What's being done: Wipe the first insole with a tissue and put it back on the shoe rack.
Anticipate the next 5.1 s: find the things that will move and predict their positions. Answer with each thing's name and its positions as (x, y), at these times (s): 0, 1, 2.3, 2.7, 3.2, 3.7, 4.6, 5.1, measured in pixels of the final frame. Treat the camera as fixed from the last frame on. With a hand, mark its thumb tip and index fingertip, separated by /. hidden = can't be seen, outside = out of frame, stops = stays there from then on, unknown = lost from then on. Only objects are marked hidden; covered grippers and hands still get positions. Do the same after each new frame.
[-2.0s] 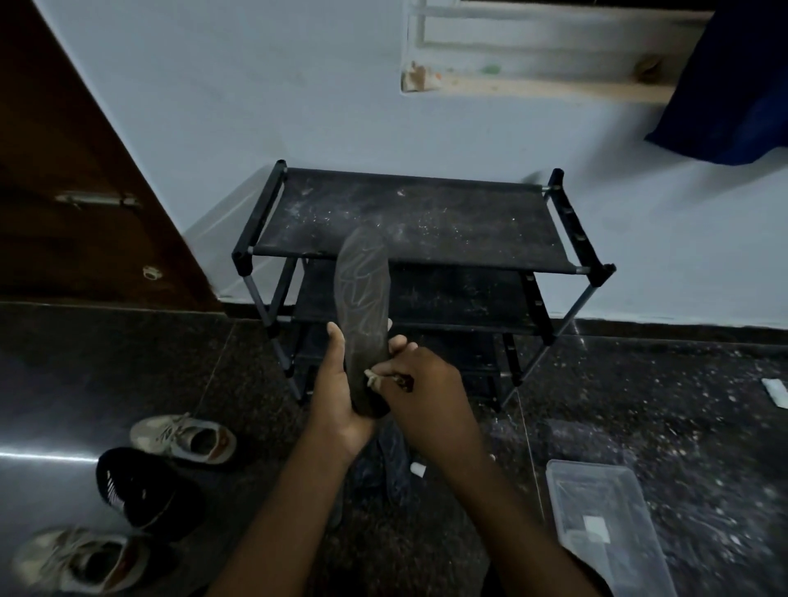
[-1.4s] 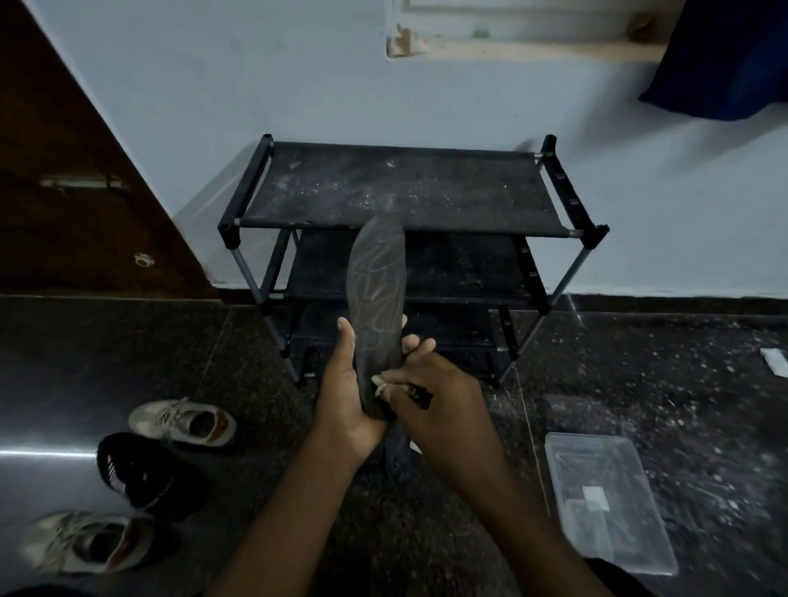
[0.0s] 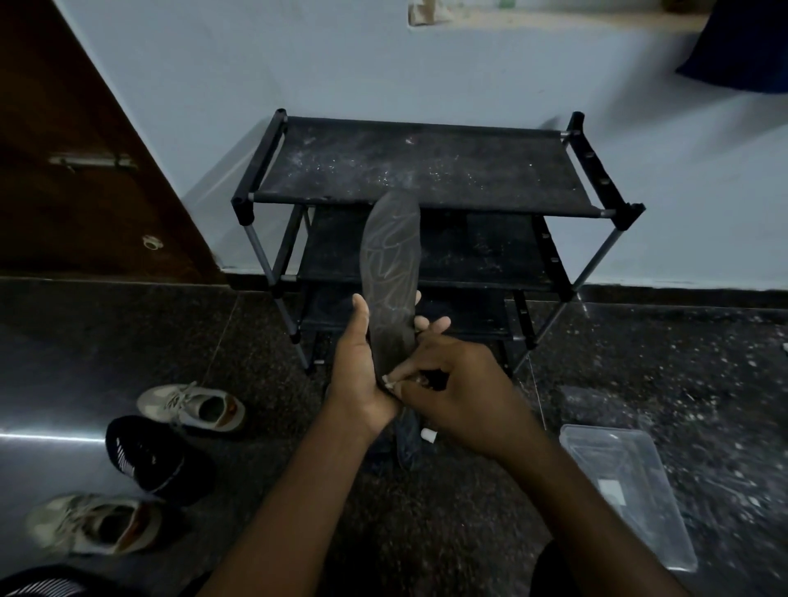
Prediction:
dark gray insole: (392, 293) (406, 294) (392, 304) (392, 305) (382, 304) (372, 300) (378, 299) (384, 301)
small crumpled white tissue: (390, 383) (404, 358) (383, 373) (384, 372) (377, 387) (390, 389) (389, 392) (407, 381)
left hand: (360, 298)/(414, 306) (374, 299)/(428, 308) (362, 291)/(432, 315) (361, 291)/(429, 318) (354, 294)/(420, 311) (344, 289)/(418, 306) (350, 290)/(421, 303) (353, 290)/(425, 314)
right hand: (398, 384)/(388, 379) (409, 360)/(403, 359) (391, 374)/(385, 372) (392, 371)/(385, 372) (387, 389)/(380, 389) (398, 391)/(392, 388) (396, 392)/(389, 392) (413, 382)/(411, 385)

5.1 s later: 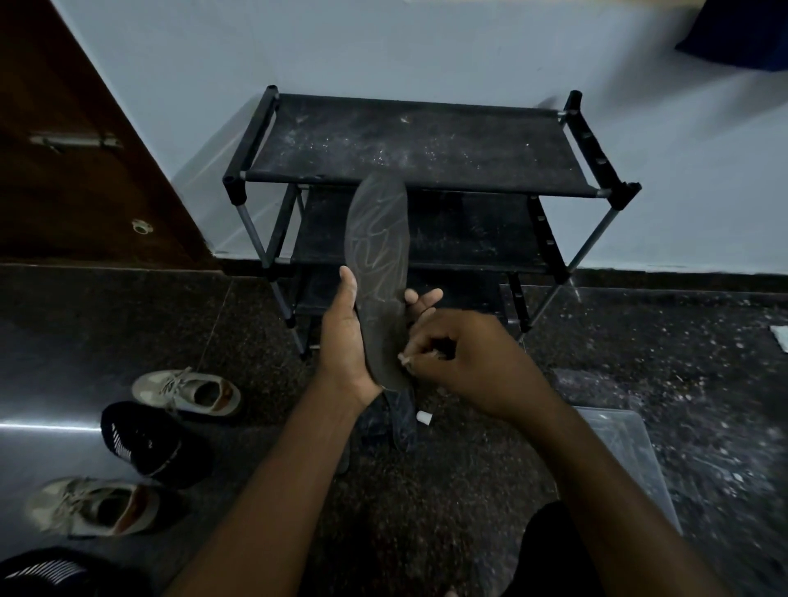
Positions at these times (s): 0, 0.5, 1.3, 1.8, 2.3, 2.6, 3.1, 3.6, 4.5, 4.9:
dark gray insole: (380, 279) (396, 284) (401, 282) (411, 286) (410, 287) (417, 287) (408, 285) (388, 283) (371, 304) (383, 305)
small crumpled white tissue: (404, 358) (407, 337) (413, 332) (402, 331) (390, 339) (400, 327) (398, 334) (404, 335) (402, 356) (401, 327)
left hand: (348, 269)/(421, 293) (363, 273)/(430, 287) (372, 277)/(428, 286) (380, 281)/(439, 294) (382, 277)/(439, 294) (388, 281)/(444, 293) (375, 277)/(428, 285) (352, 272)/(419, 274) (325, 269)/(386, 267) (345, 268)/(412, 276)
right hand: (410, 359)/(408, 362) (413, 338)/(407, 338) (417, 332)/(415, 335) (407, 331)/(403, 332) (396, 343)/(393, 343) (406, 328)/(405, 326) (404, 335)/(402, 334) (409, 333)/(407, 333) (409, 347)/(402, 351) (411, 327)/(404, 321)

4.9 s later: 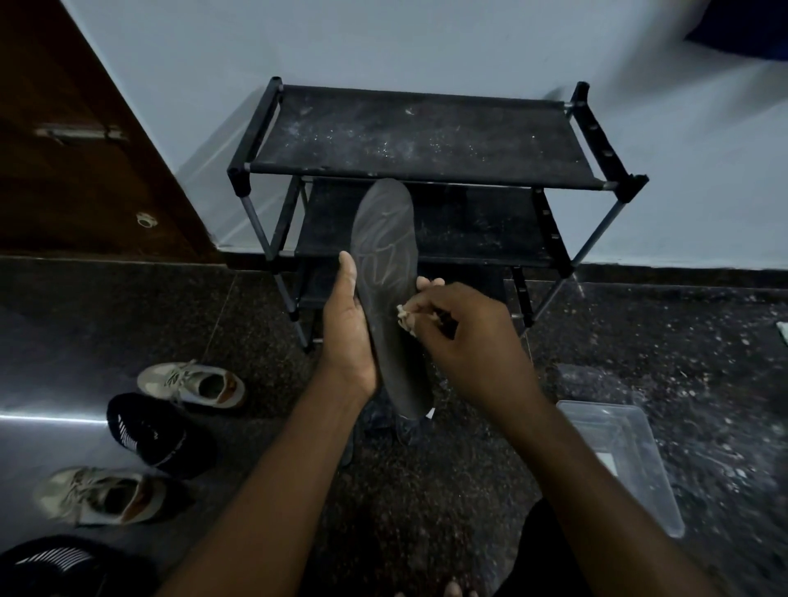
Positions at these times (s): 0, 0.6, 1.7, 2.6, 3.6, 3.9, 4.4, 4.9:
dark gray insole: (388, 297) (391, 298) (397, 301) (402, 305) (401, 302) (400, 306) (401, 299) (398, 306)
small crumpled white tissue: (405, 318) (399, 320) (414, 320) (407, 331) (399, 326) (405, 319) (397, 317) (394, 333)
left hand: (349, 259)/(416, 267) (352, 261)/(416, 265) (359, 262)/(420, 268) (366, 264)/(430, 273) (371, 263)/(427, 272) (377, 264)/(433, 273) stops
right hand: (415, 318)/(408, 312) (407, 328)/(400, 312) (422, 321)/(417, 317) (416, 334)/(414, 336) (406, 330)/(400, 327) (410, 319)/(408, 318) (404, 320)/(398, 318) (401, 335)/(396, 335)

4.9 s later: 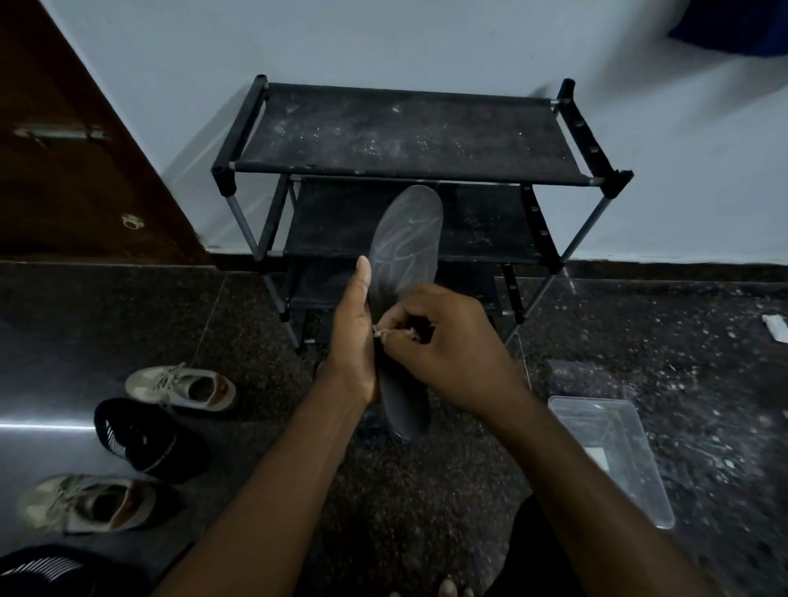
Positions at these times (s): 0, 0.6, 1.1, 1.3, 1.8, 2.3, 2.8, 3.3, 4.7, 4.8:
dark gray insole: (385, 304) (384, 306) (384, 302) (388, 299) (384, 298) (382, 297) (374, 325) (372, 326) (395, 342) (396, 347)
small crumpled white tissue: (380, 331) (388, 322) (383, 328) (390, 316) (379, 328) (392, 318) (389, 347) (390, 329) (403, 319) (395, 319)
left hand: (367, 264)/(424, 272) (363, 262)/(421, 267) (365, 262)/(423, 269) (367, 263)/(428, 268) (365, 260)/(420, 269) (344, 265)/(415, 269) (320, 256)/(388, 259) (334, 254)/(404, 265) (369, 261)/(430, 274) (370, 263)/(430, 275)
right hand: (388, 333)/(383, 333) (394, 322)/(392, 323) (392, 326)/(386, 324) (397, 315)/(391, 313) (385, 330)/(380, 329) (398, 318)/(394, 312) (394, 343)/(389, 339) (394, 335)/(384, 326) (407, 319)/(404, 317) (398, 323)/(393, 320)

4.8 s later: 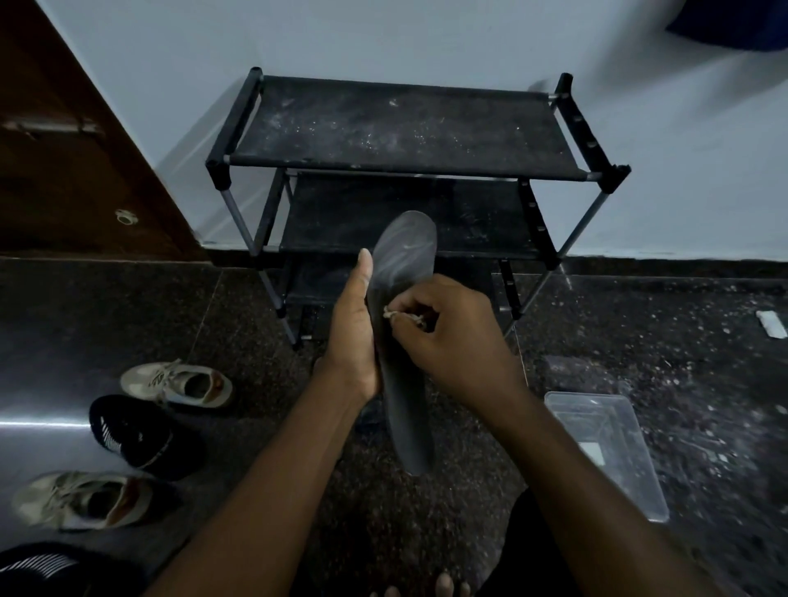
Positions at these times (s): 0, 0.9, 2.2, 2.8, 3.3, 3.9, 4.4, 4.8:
dark gray insole: (393, 342) (396, 366) (396, 349) (397, 349) (395, 356) (394, 335) (403, 342) (398, 341)
small crumpled white tissue: (392, 314) (380, 336) (388, 312) (381, 310) (382, 318) (400, 308) (406, 299) (398, 305)
right hand: (395, 318)/(389, 314) (383, 338)/(383, 338) (395, 311)/(392, 311) (390, 311)/(386, 308) (389, 318)/(385, 316) (406, 307)/(404, 306) (411, 296)/(409, 296) (405, 302)/(397, 299)

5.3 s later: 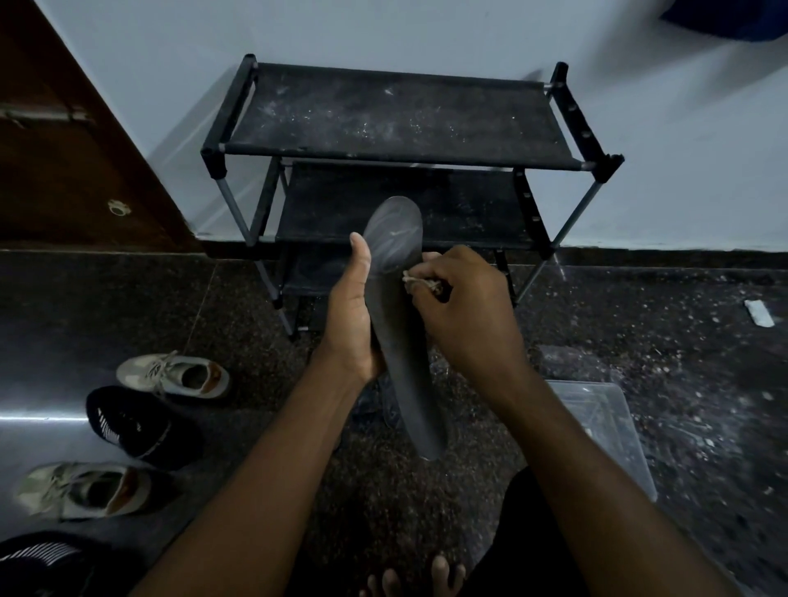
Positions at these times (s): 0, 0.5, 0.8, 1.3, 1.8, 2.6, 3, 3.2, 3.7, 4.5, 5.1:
dark gray insole: (399, 327) (389, 329) (398, 329) (399, 329) (401, 335) (407, 340) (409, 344) (404, 346) (407, 350) stops
small crumpled white tissue: (411, 281) (391, 291) (415, 279) (417, 277) (413, 276) (413, 278) (414, 279) (394, 284) (392, 284) (387, 304) (415, 276)
left hand: (357, 240)/(431, 260) (347, 238)/(415, 246) (348, 241)/(425, 249) (350, 238)/(418, 251) (361, 239)/(426, 255) (374, 245)/(434, 260) (379, 248)/(437, 264) (380, 249)/(439, 266) (379, 249)/(447, 269) (373, 250)/(442, 278) (385, 254)/(437, 262)
right hand: (416, 281)/(410, 279) (395, 292)/(388, 290) (423, 278)/(412, 274) (421, 274)/(414, 276) (420, 277)/(412, 276) (419, 278)/(414, 275) (418, 279)/(415, 274) (401, 286)/(394, 277) (402, 284)/(395, 275) (397, 302)/(384, 300) (421, 273)/(418, 264)

